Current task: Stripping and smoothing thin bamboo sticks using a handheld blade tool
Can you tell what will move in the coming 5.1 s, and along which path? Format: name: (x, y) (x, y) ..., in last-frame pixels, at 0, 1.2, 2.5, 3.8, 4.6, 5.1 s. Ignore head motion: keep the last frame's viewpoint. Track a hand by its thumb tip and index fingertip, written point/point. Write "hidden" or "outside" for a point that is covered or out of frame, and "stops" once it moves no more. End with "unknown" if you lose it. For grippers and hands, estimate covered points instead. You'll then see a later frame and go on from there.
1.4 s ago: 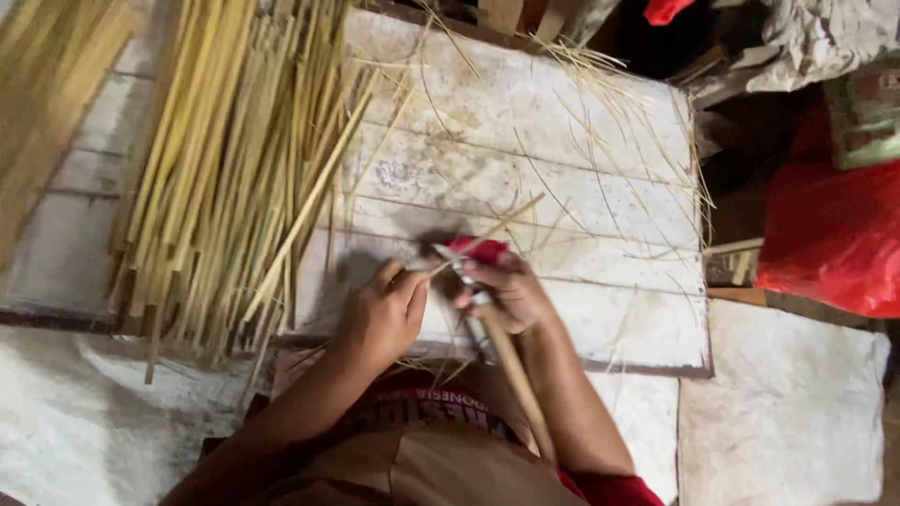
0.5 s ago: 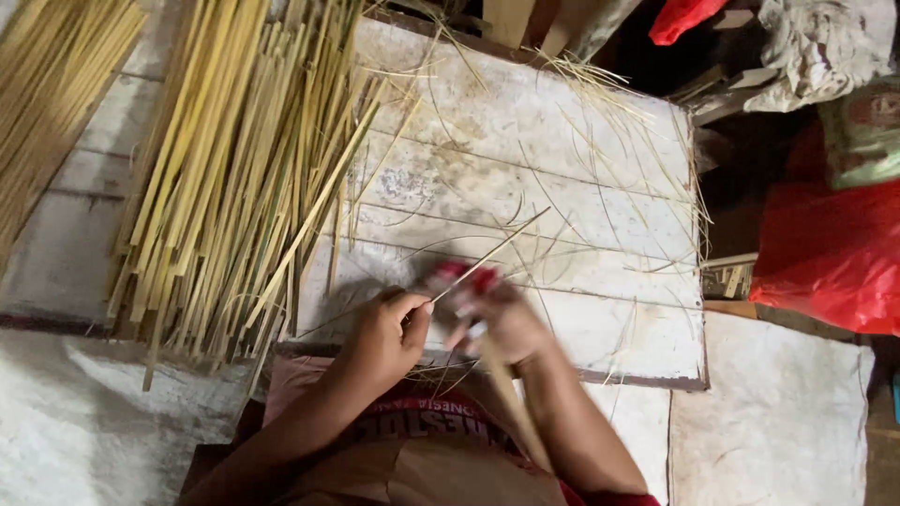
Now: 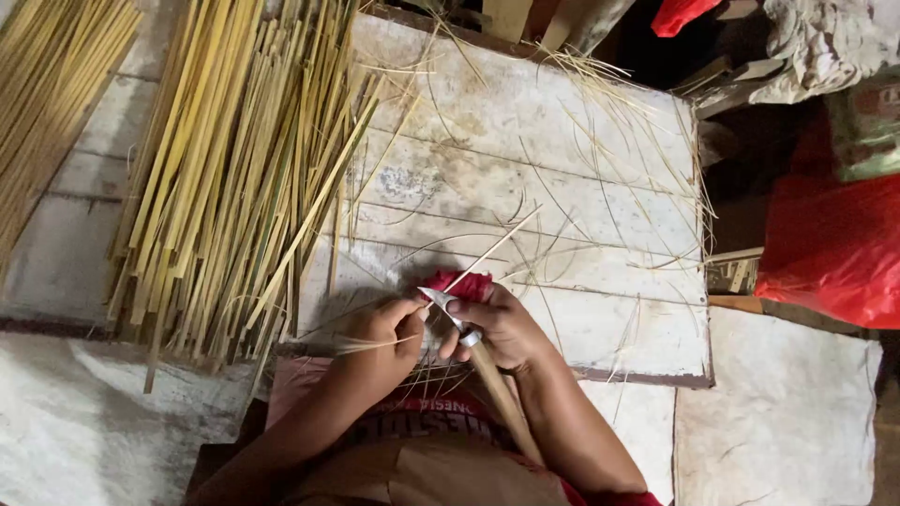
knife with long wooden handle: (488, 374) (584, 323) (521, 361) (540, 350) (492, 376) (528, 360)
thin bamboo stick: (450, 287) (459, 294) (421, 317) (437, 298) (412, 306) (421, 304)
left hand: (421, 312)/(426, 313) (418, 331)/(431, 324) (420, 323)/(427, 324) (417, 319)/(417, 320) (418, 307)/(419, 308) (411, 329)/(410, 307)
right hand: (448, 310)/(434, 290) (572, 215)/(554, 201) (489, 282)/(473, 268) (514, 263)/(510, 251) (447, 302)/(443, 300) (497, 278)/(488, 267)

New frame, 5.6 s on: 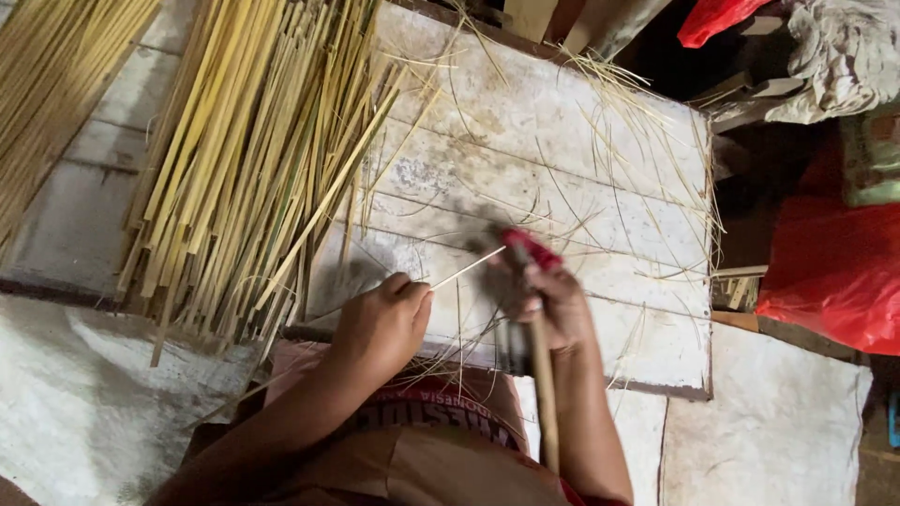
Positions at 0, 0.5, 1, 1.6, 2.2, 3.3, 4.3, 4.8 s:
knife with long wooden handle: (541, 354) (552, 277) (322, 230) (472, 271) (534, 343) (539, 365) (623, 326) (549, 357)
thin bamboo stick: (387, 312) hidden hidden (92, 141) stops
thin bamboo stick: (329, 198) (329, 198) (339, 169) (348, 143) (484, 248) (515, 261) (514, 275) (502, 267)
left hand: (429, 299)/(425, 298) (303, 289)/(305, 276) (80, 172)/(76, 173) (326, 229)/(322, 232) (400, 305)/(408, 297) (432, 319)/(432, 307) (419, 333)/(423, 329) (417, 334)/(430, 308)
right hand: (527, 270)/(513, 244) (543, 171)/(533, 147) (172, 106)/(154, 84) (428, 169)/(411, 141) (509, 245)/(498, 220) (504, 286)/(486, 265) (621, 222)/(613, 205) (506, 269)/(493, 261)

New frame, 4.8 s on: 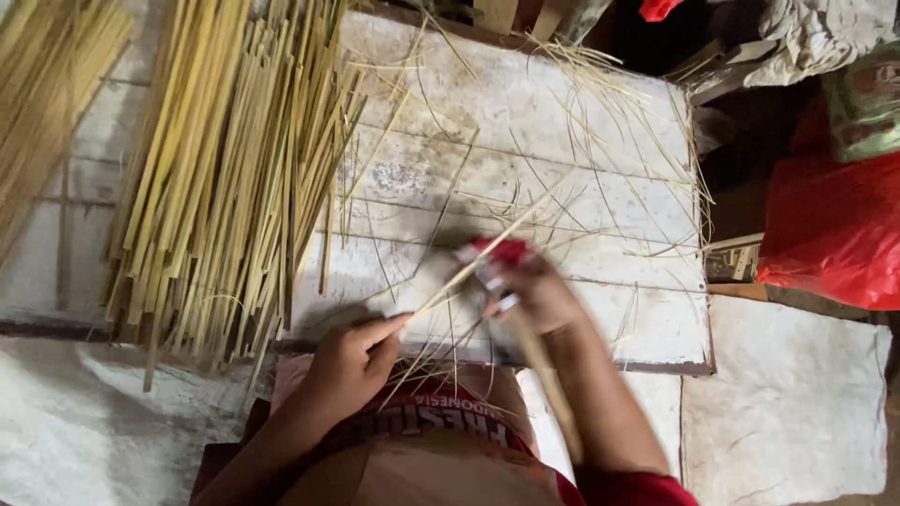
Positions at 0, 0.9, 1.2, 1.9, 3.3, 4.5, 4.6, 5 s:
knife with long wooden handle: (532, 349) (511, 362) (576, 321) (572, 305) (536, 337) (509, 334) (531, 323) (531, 331)
thin bamboo stick: (475, 263) (472, 260) (470, 276) (462, 268) (467, 264) (410, 293) (406, 303) (408, 309)
left hand: (399, 338)/(411, 311) (403, 330)/(409, 317) (395, 345)/(400, 328) (393, 330)/(396, 317) (385, 332)/(388, 317) (405, 305)/(406, 301) (406, 311)/(409, 305) (408, 315)/(412, 315)
right hand: (481, 264)/(468, 258) (465, 294)/(447, 240) (544, 221)/(527, 213) (547, 207)/(539, 192) (495, 260)/(479, 242) (465, 241)/(460, 240) (501, 225)/(493, 216) (497, 237)/(489, 226)

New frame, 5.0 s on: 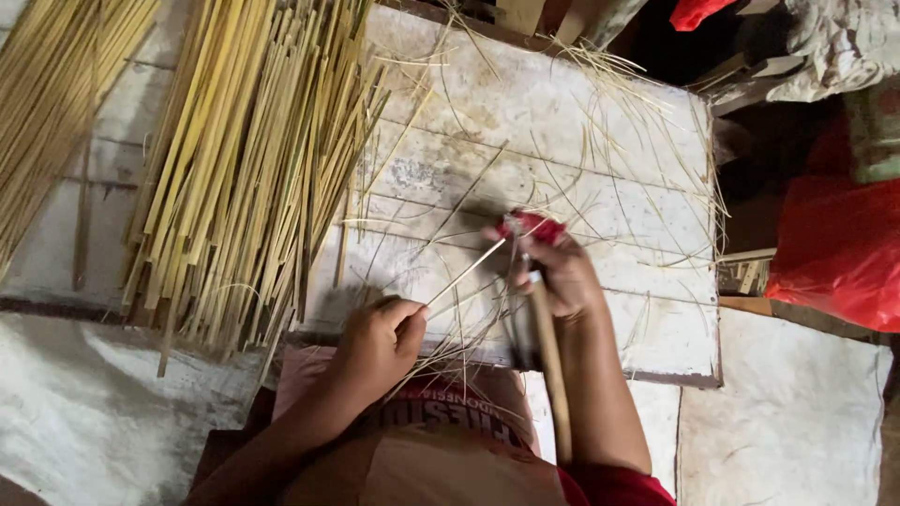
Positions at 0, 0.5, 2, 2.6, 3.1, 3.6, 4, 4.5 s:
knife with long wooden handle: (547, 335) (508, 373) (583, 350) (567, 343) (556, 348) (563, 341) (522, 358) (557, 336)
thin bamboo stick: (425, 306) (424, 321) (452, 259) (455, 290) (458, 286) (456, 300) stops
left hand: (424, 312)/(428, 312) (429, 324)/(444, 303) (266, 268)/(282, 241) (415, 324)/(419, 320) (417, 320)/(421, 316) (419, 335)/(428, 328) (418, 328)/(426, 324) (415, 332)/(430, 315)
right hand: (518, 239)/(510, 227) (467, 306)/(439, 299) (578, 252)/(563, 243) (535, 243)/(524, 228) (525, 253)/(514, 242) (536, 243)/(526, 227) (470, 277)/(461, 259) (530, 245)/(524, 237)

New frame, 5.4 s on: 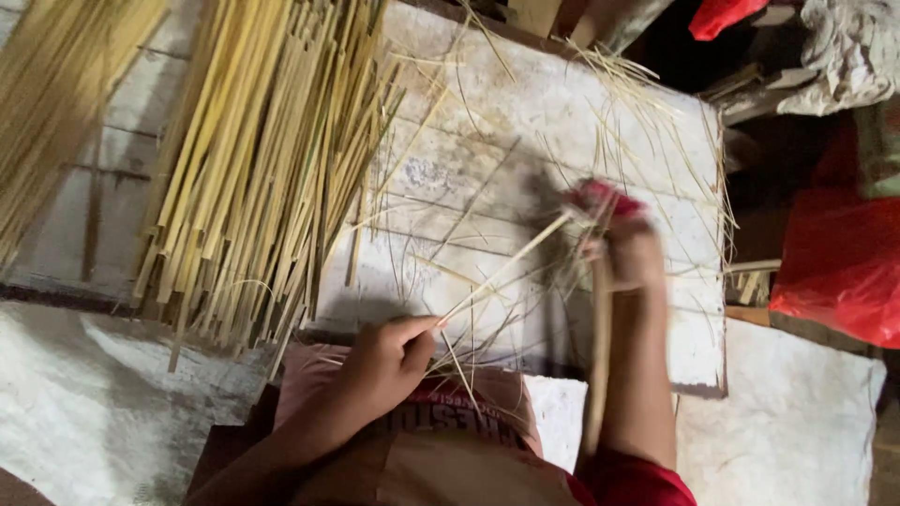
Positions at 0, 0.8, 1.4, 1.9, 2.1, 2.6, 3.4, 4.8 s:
knife with long wooden handle: (602, 316) (494, 378) (542, 360) (523, 358) (578, 339) (546, 354) (552, 358) (575, 346)
thin bamboo stick: (475, 292) (461, 302) (435, 323) (425, 317) (419, 320) (428, 321) (487, 284) (474, 282)
left hand: (433, 332)/(445, 315) (432, 335)/(445, 338) (426, 338)/(443, 327) (437, 316)/(440, 313) (429, 321)/(434, 322) (432, 325)/(432, 327) (415, 335)/(420, 336) (387, 333)/(385, 326)
right hand: (597, 212)/(580, 194) (454, 333)/(432, 314) (512, 283)/(498, 270) (492, 283)/(480, 267) (570, 244)/(559, 228) (522, 265)/(509, 244) (532, 278)/(533, 263) (553, 250)/(540, 235)

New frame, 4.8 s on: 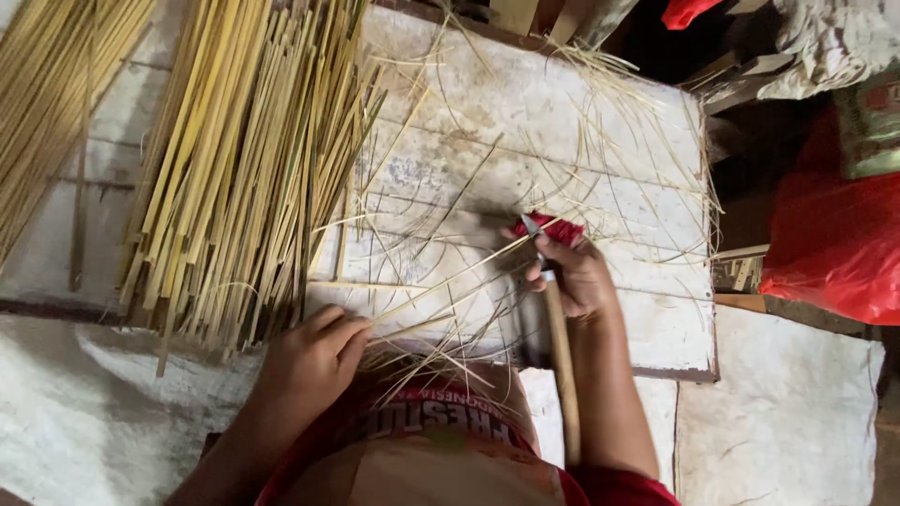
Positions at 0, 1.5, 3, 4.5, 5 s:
knife with long wooden handle: (560, 335) (481, 364) (543, 286) (518, 323) (552, 362)
thin bamboo stick: (457, 275) (450, 268) (283, 153) (85, 161) (85, 161)
left hand: (372, 329)/(370, 322) (389, 319)/(395, 316) (208, 324)/(206, 316) (363, 260)/(352, 256) (350, 289)/(362, 257)
right hand: (534, 240)/(521, 226) (437, 303)/(417, 263) (526, 178)/(506, 149) (480, 224)/(469, 213) (535, 284)/(518, 258)

